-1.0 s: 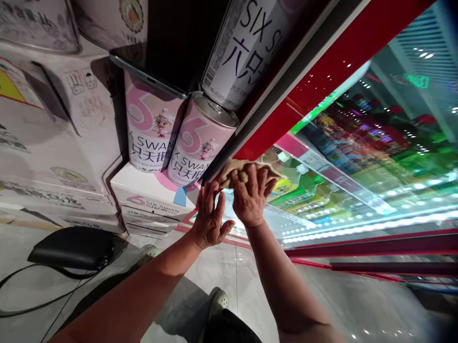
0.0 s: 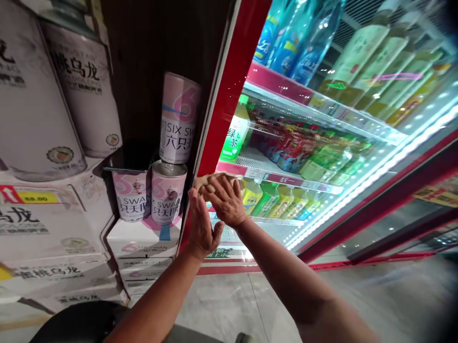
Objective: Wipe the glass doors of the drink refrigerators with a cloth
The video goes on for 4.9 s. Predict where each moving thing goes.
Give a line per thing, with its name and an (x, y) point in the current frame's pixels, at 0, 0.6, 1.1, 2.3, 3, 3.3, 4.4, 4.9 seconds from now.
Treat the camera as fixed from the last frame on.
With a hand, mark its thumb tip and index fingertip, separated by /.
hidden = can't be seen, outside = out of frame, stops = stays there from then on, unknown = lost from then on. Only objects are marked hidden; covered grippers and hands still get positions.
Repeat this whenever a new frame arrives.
beige cleaning cloth: (217, 185) (233, 195) (253, 194) (300, 201) (340, 207) (304, 211) (338, 204) (336, 208)
left hand: (222, 225)/(202, 201) (224, 206)/(217, 183) (218, 202)/(213, 182) unknown
right hand: (214, 198)/(206, 186) (226, 207)/(218, 197) (241, 205)/(239, 193) (284, 211)/(297, 201) (330, 207)/(345, 200) (292, 215)/(305, 205) (316, 210)/(329, 200) (321, 213)/(334, 205)

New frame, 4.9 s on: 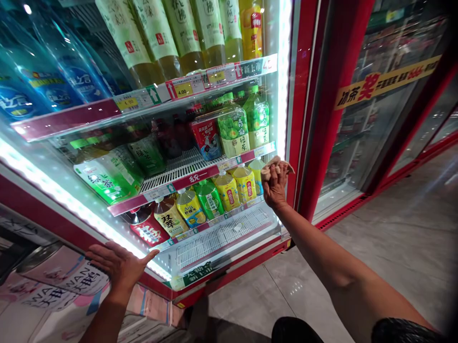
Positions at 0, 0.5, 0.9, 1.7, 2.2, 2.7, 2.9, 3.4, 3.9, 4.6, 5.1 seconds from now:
beige cleaning cloth: (276, 169) (284, 158) (283, 152) (263, 158) (252, 162) (245, 158) (227, 170) (219, 180) (210, 180) (167, 200) (152, 203)
right hand: (266, 181)/(272, 166) (275, 169)/(280, 151) (271, 165)/(276, 148) (255, 169)/(256, 152) (243, 176)/(241, 160) (233, 178)/(230, 160) (223, 183)/(218, 167) (217, 192)/(207, 183) (208, 195)/(196, 186) (171, 214)/(158, 206) (158, 218)/(142, 212)

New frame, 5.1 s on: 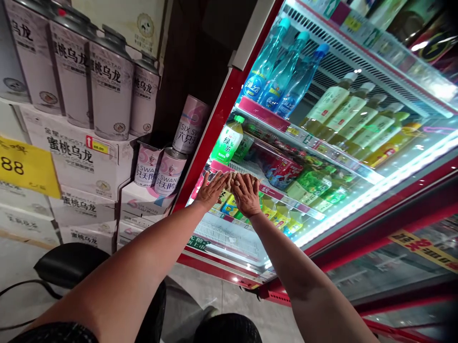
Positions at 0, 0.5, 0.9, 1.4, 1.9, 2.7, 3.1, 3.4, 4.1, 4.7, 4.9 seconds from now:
beige cleaning cloth: (240, 181) (222, 178) (212, 169) (217, 160) (231, 160) (255, 180) (268, 185) (298, 188) (326, 205) (348, 210) (344, 213)
left hand: (217, 198)/(229, 179) (199, 189)/(204, 168) (195, 180)/(200, 161) (210, 162)/(209, 139) (221, 156)/(216, 131) (231, 160)/(230, 134) (230, 160)/(227, 135) (229, 160)/(227, 136) (230, 160)/(225, 135) (273, 188)/(292, 178) (296, 200)/(318, 192)
right hand: (234, 191)/(230, 179) (219, 189)/(213, 177) (206, 178)/(200, 167) (206, 170)/(200, 159) (222, 170)/(215, 157) (250, 187)/(247, 175) (262, 193)/(261, 181) (283, 193)/(289, 181) (306, 205)/(320, 195) (330, 209)/(345, 204) (327, 211)/(340, 204)

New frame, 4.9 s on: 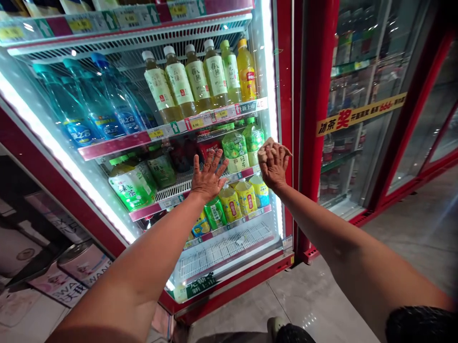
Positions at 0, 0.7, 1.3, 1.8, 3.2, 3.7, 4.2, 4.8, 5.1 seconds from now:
beige cleaning cloth: (272, 151) (280, 121) (270, 133) (268, 129) (228, 139) (208, 149) (181, 164) (163, 183) (148, 165)
left hand: (223, 180)/(229, 160) (226, 180)/(230, 160) (227, 180)/(230, 159) (227, 181)/(230, 159) (234, 187)/(217, 156) (191, 195)/(188, 172) (160, 202)/(148, 180) (163, 213)/(139, 182) (163, 214)/(135, 183)
right hand: (261, 161)/(265, 146) (269, 135)/(275, 119) (260, 148)/(259, 130) (257, 144)/(256, 127) (221, 163)/(216, 146) (205, 170)/(197, 154) (180, 182)/(170, 169) (165, 196)/(150, 189) (151, 183)/(139, 168)

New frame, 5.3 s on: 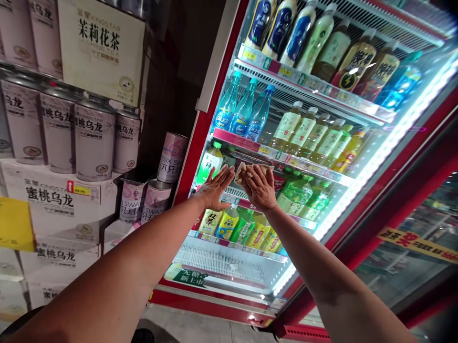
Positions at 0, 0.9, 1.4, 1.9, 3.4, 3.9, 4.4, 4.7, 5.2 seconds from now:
beige cleaning cloth: (250, 175) (228, 176) (219, 166) (206, 155) (237, 157) (269, 159) (299, 171) (303, 177) (339, 184)
left hand: (229, 204)/(234, 172) (203, 198)/(209, 176) (196, 193)/(199, 170) (189, 180)/(193, 160) (222, 164)/(220, 142) (220, 166)/(221, 144) (220, 166)/(221, 144) (220, 166)/(221, 144) (223, 166)/(224, 145)
right hand: (243, 183)/(241, 170) (222, 187)/(217, 175) (211, 177)/(206, 162) (196, 171)/(192, 158) (229, 170)/(226, 155) (257, 171)/(257, 155) (285, 180)/(292, 164) (291, 186)/(295, 171) (320, 188)/(332, 176)

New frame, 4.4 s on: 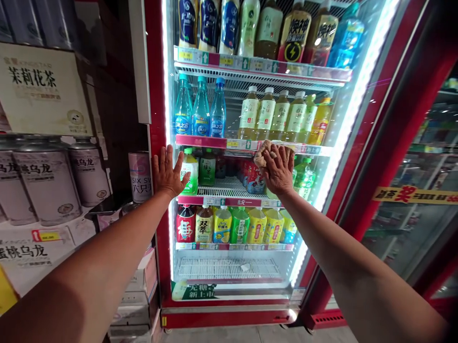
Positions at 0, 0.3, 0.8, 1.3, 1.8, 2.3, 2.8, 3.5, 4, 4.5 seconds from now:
beige cleaning cloth: (270, 156) (276, 161) (315, 159) (316, 164) (334, 159) (347, 152) (326, 146) (282, 151) (262, 143) (239, 146)
left hand: (189, 173)/(183, 151) (189, 173)/(183, 151) (191, 173)/(184, 152) (256, 182)/(270, 164) (263, 186)/(271, 166) (263, 189)/(272, 166) (263, 190)/(271, 166) (264, 191)/(269, 162) (264, 193)/(268, 160) (228, 176)/(231, 149)
right hand: (260, 169)/(261, 152) (267, 173)/(267, 157) (298, 167)/(307, 152) (309, 169)/(315, 156) (323, 163)/(330, 149) (328, 159)/(339, 145) (310, 156)/(315, 141) (273, 163)/(269, 147) (254, 159)/(251, 140) (232, 161)/(227, 147)

